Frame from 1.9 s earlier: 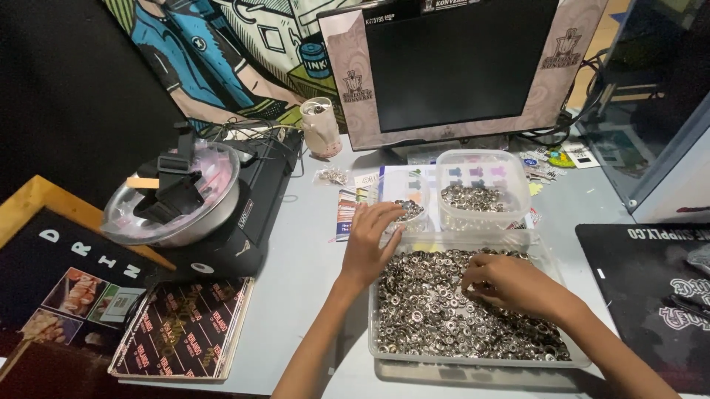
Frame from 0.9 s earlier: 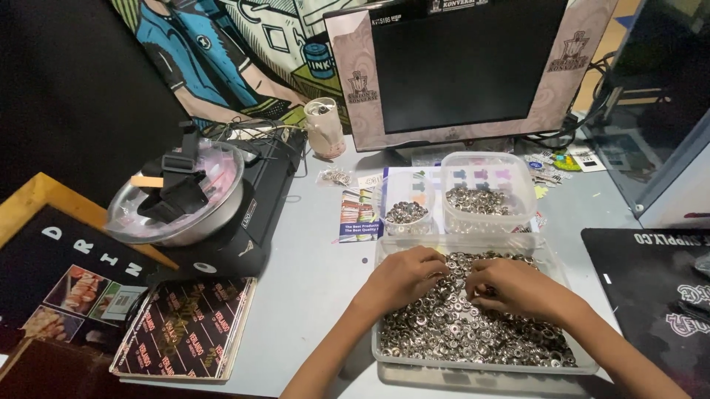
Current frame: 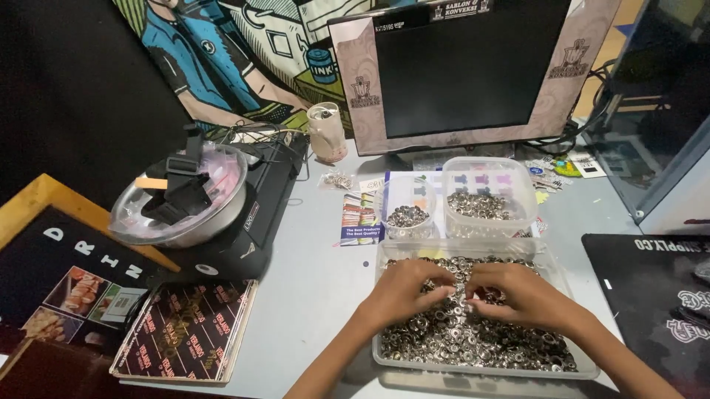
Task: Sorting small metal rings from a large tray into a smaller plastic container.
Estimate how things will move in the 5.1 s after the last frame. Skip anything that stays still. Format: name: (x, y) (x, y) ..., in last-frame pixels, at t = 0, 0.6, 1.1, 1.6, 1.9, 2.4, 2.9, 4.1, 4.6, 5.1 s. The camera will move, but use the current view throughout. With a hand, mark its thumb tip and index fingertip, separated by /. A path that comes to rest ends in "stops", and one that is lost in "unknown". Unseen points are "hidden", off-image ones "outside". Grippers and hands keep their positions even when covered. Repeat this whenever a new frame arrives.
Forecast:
left hand: (451, 293)/(456, 282) (461, 294)/(460, 295) (389, 196)/(387, 195) (419, 225)/(421, 211) (454, 289)/(458, 272) (441, 293)/(449, 287) (440, 275)/(447, 266) (452, 287)/(450, 272) (456, 280)/(447, 270) (454, 290)/(455, 275)
right hand: (469, 305)/(467, 302) (471, 297)/(465, 290) (485, 277)/(479, 273) (483, 283)/(475, 277) (483, 301)/(473, 288) (495, 284)/(484, 271) (496, 290)/(481, 280) (475, 287)/(467, 275) (470, 293)/(457, 277) (486, 261)/(477, 233)

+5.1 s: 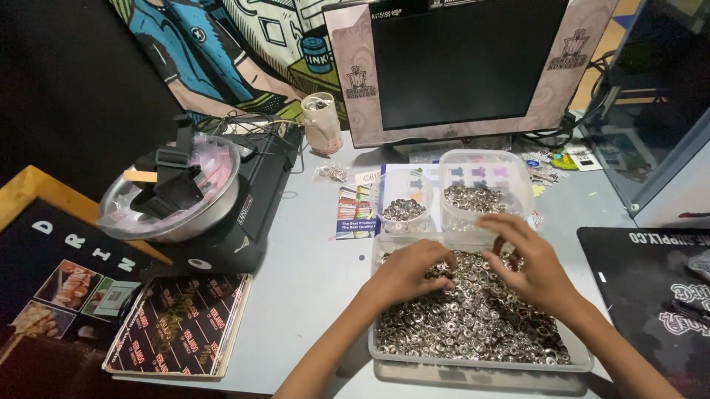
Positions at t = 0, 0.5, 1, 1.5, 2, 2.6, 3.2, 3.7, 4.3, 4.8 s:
small round clear plastic cup of metal parts: (404, 205) (404, 205) (404, 205) (404, 205) (404, 205) (404, 205) (404, 205) (397, 205) (369, 197) (354, 195)
left hand: (450, 286)/(451, 270) (440, 298)/(445, 287) (442, 280)/(440, 275) (440, 277)/(441, 271) (448, 282)/(452, 267) (457, 288)/(463, 281) (391, 207)/(391, 205) (388, 209)/(375, 204) (359, 188)/(348, 190) (338, 184)/(329, 190)
right hand: (483, 257)/(475, 228) (484, 267)/(474, 258) (492, 284)/(487, 283) (491, 276)/(475, 265) (476, 283)/(464, 271) (471, 288)/(464, 278) (470, 290)/(463, 283) (474, 296)/(460, 286) (472, 299)/(460, 290) (472, 299)/(465, 296)

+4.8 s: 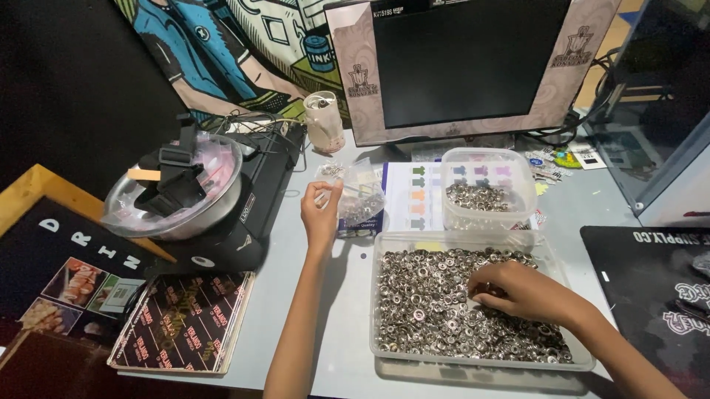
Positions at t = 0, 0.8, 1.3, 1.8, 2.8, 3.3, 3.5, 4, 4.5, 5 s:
small round clear plastic cup of metal parts: (355, 194) (406, 184) (403, 185) (407, 199) (389, 187) (400, 201) stops
left hand: (340, 183)/(330, 189) (399, 215)/(384, 215) (396, 213)/(380, 215) (403, 222)/(388, 212) (385, 201)/(371, 198) (394, 213)/(380, 207) (405, 220)/(391, 210) (436, 249)/(439, 243) (443, 302)/(450, 293) (454, 289)/(463, 277)
right hand: (473, 298)/(466, 295) (473, 300)/(467, 293) (472, 300)/(468, 295) (472, 302)/(469, 296) (473, 301)/(471, 297) (474, 303)/(471, 298) (479, 306)/(472, 299) (470, 305)/(459, 298) (485, 284)/(468, 270) (473, 294)/(463, 292)

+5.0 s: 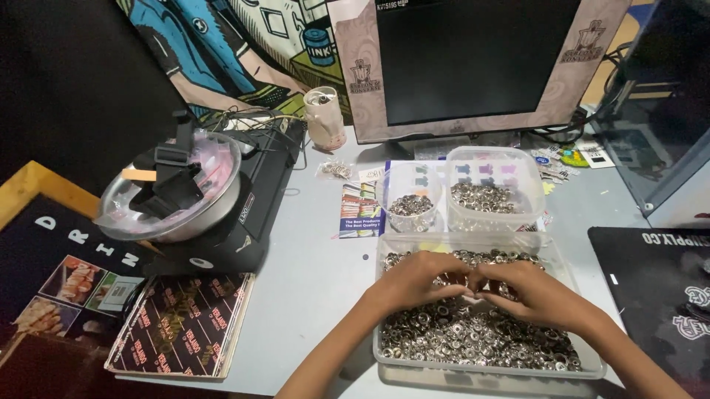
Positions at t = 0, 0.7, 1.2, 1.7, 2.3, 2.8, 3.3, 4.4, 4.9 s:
left hand: (462, 293)/(470, 280) (463, 292)/(473, 280) (462, 285)/(473, 271) (466, 281)/(473, 263) (459, 265)/(464, 257) (467, 288)/(473, 281) (458, 269)/(466, 263) (456, 262)/(464, 259) (427, 224)/(425, 218)
right hand: (481, 299)/(472, 297) (477, 297)/(470, 278) (479, 294)/(471, 283) (485, 269)/(483, 263) (500, 258)/(488, 257) (493, 257)/(493, 217) (507, 252)/(498, 227) (518, 253)/(506, 240) (504, 254)/(504, 216)

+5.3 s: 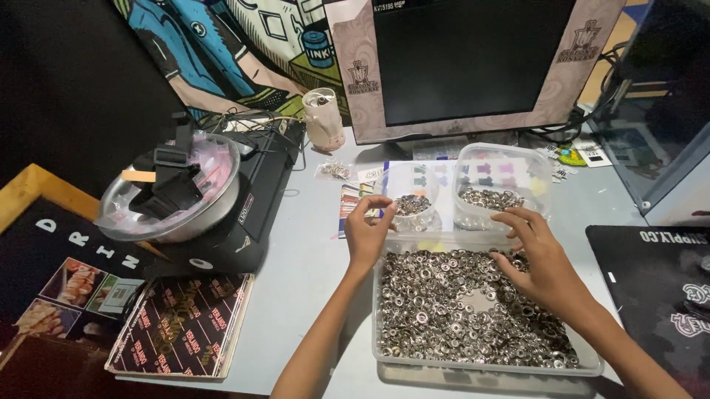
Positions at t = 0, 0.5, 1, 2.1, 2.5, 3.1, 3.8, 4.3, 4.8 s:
left hand: (395, 204)/(391, 202) (411, 216)/(409, 213) (416, 222)/(414, 218) (443, 292)/(451, 287) (448, 280)/(454, 277) (439, 269)/(448, 259) (421, 257)/(439, 245) (440, 253)/(450, 245) (444, 251)/(448, 243)
right hand: (494, 258)/(492, 218) (493, 255)/(494, 225) (491, 256)/(495, 226) (498, 289)/(473, 266) (473, 305)/(464, 307) (469, 284)/(468, 280) (453, 300)/(457, 298) (448, 272)/(441, 266) (456, 248)/(450, 245)

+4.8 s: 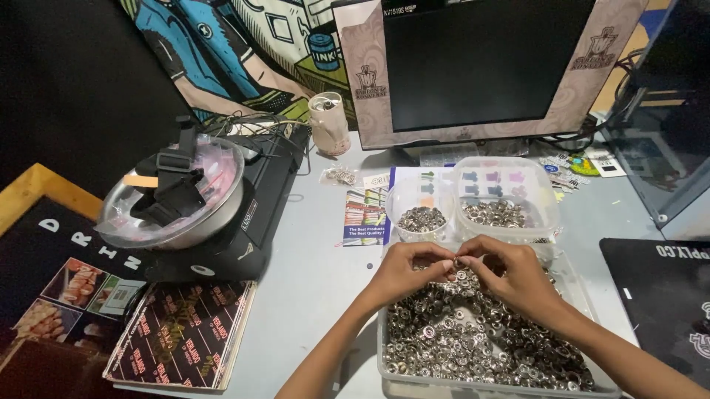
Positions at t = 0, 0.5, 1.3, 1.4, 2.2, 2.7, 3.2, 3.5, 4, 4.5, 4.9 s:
left hand: (452, 265)/(457, 256) (454, 271)/(456, 254) (451, 267)/(453, 261) (453, 268)/(455, 259) (453, 271)/(454, 250) (453, 265)/(451, 250) (455, 269)/(452, 252) (412, 227)/(416, 223) (410, 224)/(412, 213) (450, 270)/(456, 258) (448, 269)/(452, 261)
right hand: (465, 261)/(459, 257) (466, 267)/(459, 261) (467, 274)/(462, 267) (463, 275)/(461, 265) (468, 270)/(463, 263) (498, 239)/(490, 217) (462, 272)/(458, 263) (460, 290)/(454, 282) (467, 329)/(453, 326) (460, 274)/(454, 269) (462, 271)/(457, 267)

